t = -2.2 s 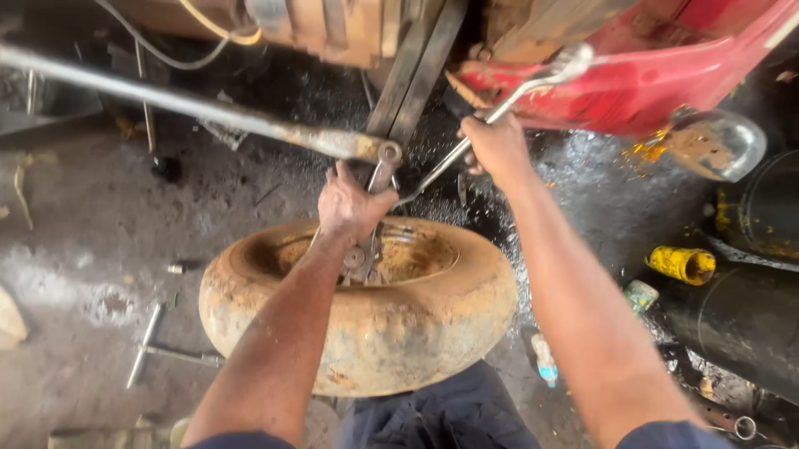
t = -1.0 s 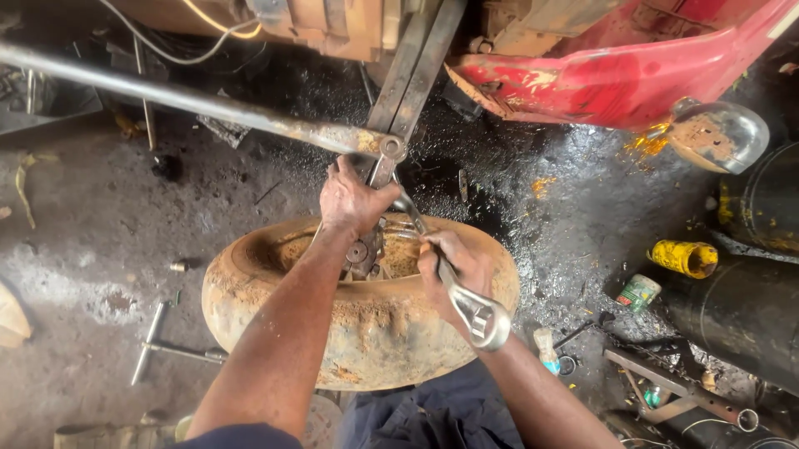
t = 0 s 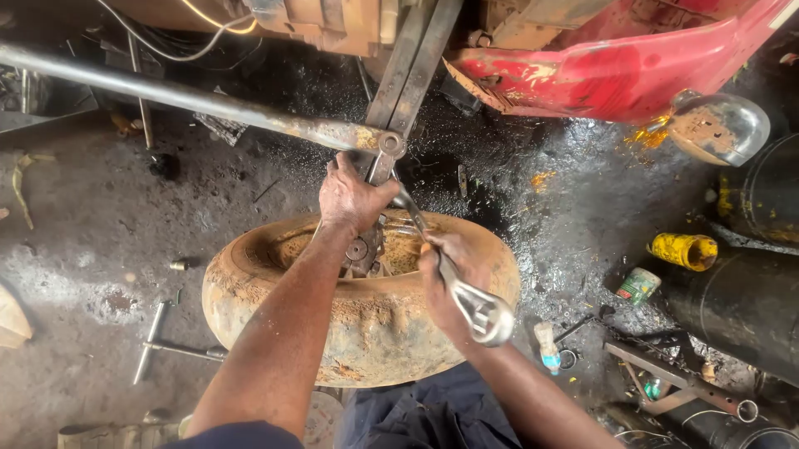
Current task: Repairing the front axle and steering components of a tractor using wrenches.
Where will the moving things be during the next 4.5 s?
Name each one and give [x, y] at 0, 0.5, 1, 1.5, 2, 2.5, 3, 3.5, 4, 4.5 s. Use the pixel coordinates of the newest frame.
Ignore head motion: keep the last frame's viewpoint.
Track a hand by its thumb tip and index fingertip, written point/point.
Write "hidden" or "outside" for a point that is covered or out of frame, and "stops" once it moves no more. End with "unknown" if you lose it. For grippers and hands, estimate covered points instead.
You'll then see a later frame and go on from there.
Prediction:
large offset ring wrench: [441, 258] [486, 119] [441, 257] [451, 251] [484, 121] [498, 112] [424, 268] [482, 115] [457, 246] [488, 131]
right hand: [432, 244]/[426, 249] [476, 108]/[471, 123] [430, 242]/[426, 246] [427, 241]/[423, 244] [472, 111]/[463, 127] [476, 124]/[474, 141] [419, 242]/[410, 242] [466, 115]/[461, 131] [447, 226]/[439, 233] [463, 129]/[459, 141]

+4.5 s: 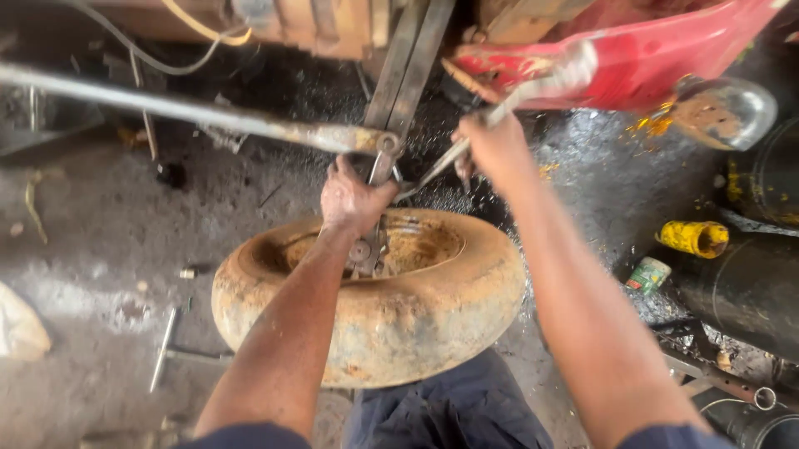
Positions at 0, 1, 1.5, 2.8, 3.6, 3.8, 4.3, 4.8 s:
large offset ring wrench: [487, 125] [437, 252] [490, 111] [407, 284] [420, 276] [423, 283] [413, 273] [472, 110]
left hand: [401, 190]/[348, 159] [394, 188]/[350, 161] [399, 188]/[348, 160] [392, 182]/[345, 157] [389, 186]/[344, 159] [390, 186]/[346, 158] [398, 181]/[344, 160] [395, 180]/[329, 153]
right hand: [462, 124]/[459, 136] [426, 248]/[428, 246] [485, 82]/[482, 90] [396, 290]/[396, 284] [396, 288]/[403, 280] [400, 360]/[403, 316] [453, 328]/[446, 308] [546, 15]/[539, 37]

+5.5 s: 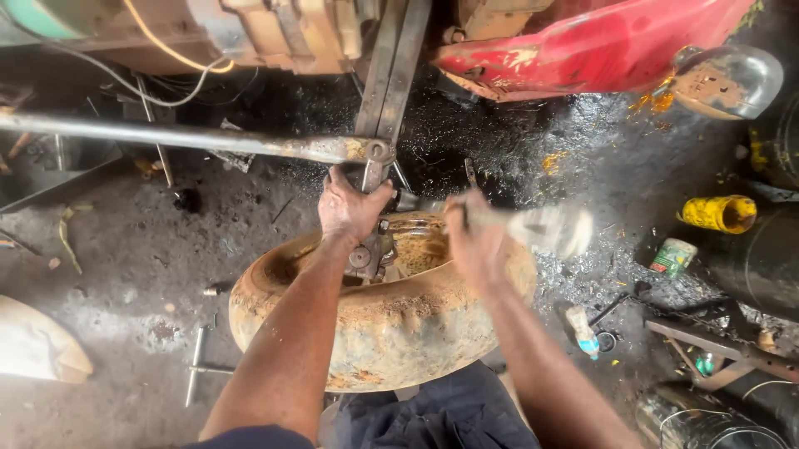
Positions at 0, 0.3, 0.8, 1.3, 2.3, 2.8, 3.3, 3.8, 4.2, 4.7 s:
large offset ring wrench: [481, 217] [424, 281] [423, 274] [418, 273] [469, 103] [479, 165] [413, 286] [423, 282] [425, 274] [423, 271]
right hand: [455, 209]/[447, 214] [410, 267]/[413, 266] [415, 256]/[410, 255] [411, 313]/[432, 273] [495, 24]/[515, 32] [454, 169]/[458, 171] [409, 269]/[406, 267] [414, 254]/[408, 253] [411, 247]/[406, 245] [407, 246]/[403, 243]

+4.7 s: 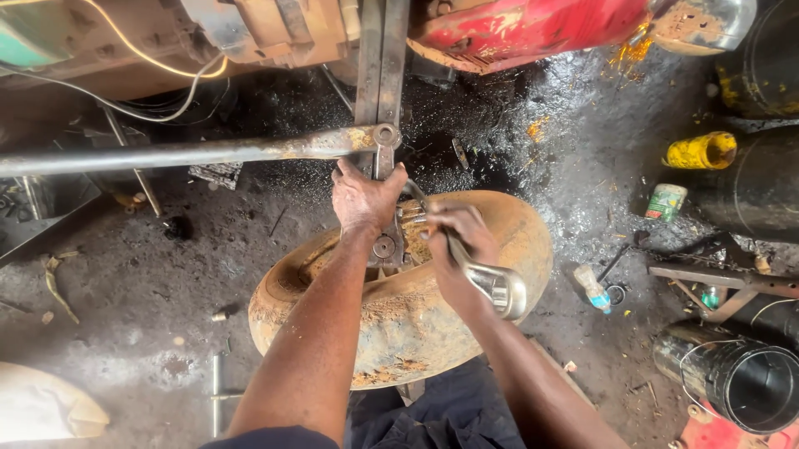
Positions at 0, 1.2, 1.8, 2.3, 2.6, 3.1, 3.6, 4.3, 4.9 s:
large offset ring wrench: [454, 246] [447, 72] [460, 83] [501, 150] [472, 230] [447, 262] [456, 250] [423, 275] [421, 274]
smaller steel wrench: hidden hidden [354, 189] [343, 214] [341, 211] stops
left hand: [398, 172]/[349, 162] [398, 157]/[332, 156] [368, 205]/[344, 200] [340, 251]/[335, 255] [339, 251]/[336, 249] [342, 249]/[336, 248] [340, 249]/[332, 242] [343, 248]/[333, 240] [336, 244]/[337, 249]
right hand: [434, 224]/[431, 221] outside [435, 89]/[440, 102] [463, 149]/[462, 159] [445, 212]/[442, 210] [428, 240]/[423, 234] [438, 230]/[429, 225] [407, 270]/[412, 258] [425, 366]/[432, 334]

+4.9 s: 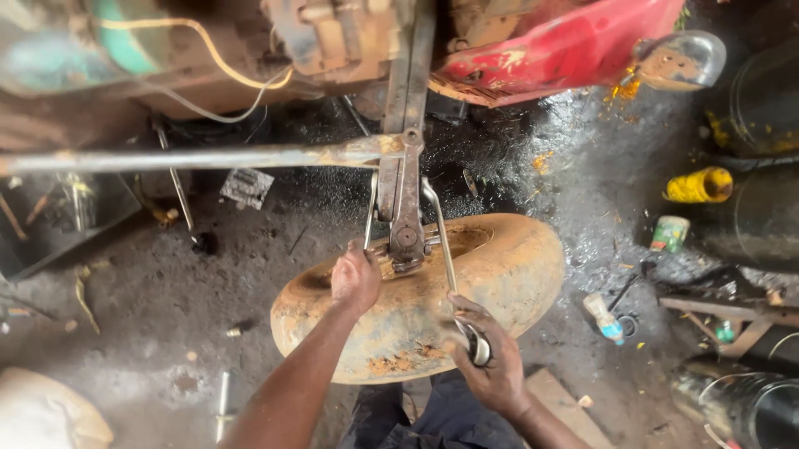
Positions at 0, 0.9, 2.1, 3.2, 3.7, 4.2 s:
large offset ring wrench: [448, 264] [494, 104] [497, 226] [479, 232] stops
left hand: [367, 250]/[366, 256] [367, 275]/[357, 252] [360, 256]/[348, 240] [361, 251]/[352, 241] stops
right hand: [451, 348]/[458, 316] outside [488, 216]/[486, 223] [469, 228]/[461, 228] [464, 234]/[457, 230] [490, 269]/[492, 245]

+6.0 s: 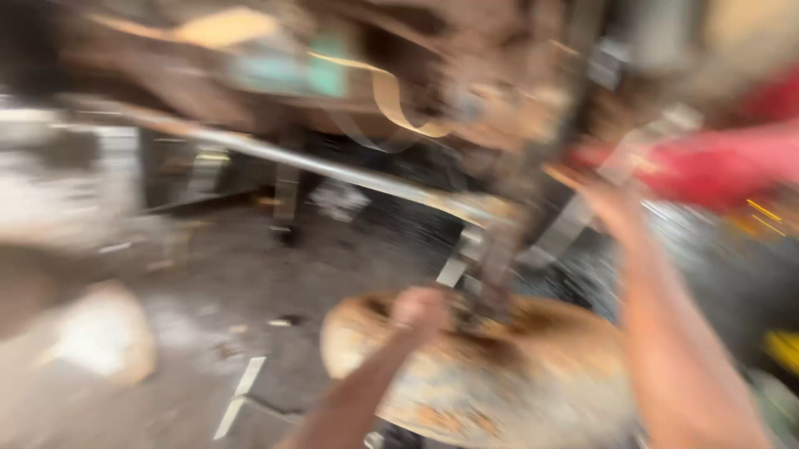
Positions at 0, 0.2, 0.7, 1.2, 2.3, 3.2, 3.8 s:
large offset ring wrench: [599, 193] [583, 233] [545, 276] [536, 332] [534, 307] [567, 261] [568, 184]
smaller steel wrench: [454, 264] [449, 275] [450, 280] [435, 265] [462, 251] [436, 269] [438, 266]
left hand: [436, 299]/[434, 311] [437, 304]/[433, 300] [437, 304]/[435, 302] [429, 292]/[426, 287] [446, 286]/[442, 275] [422, 309]/[419, 304] [427, 311]/[421, 287]
right hand: [579, 182]/[586, 189] [592, 205]/[593, 231] [585, 227]/[583, 235] [538, 272]/[535, 271] [448, 283]/[446, 279] [679, 232]/[730, 215] [714, 77]/[750, 76]

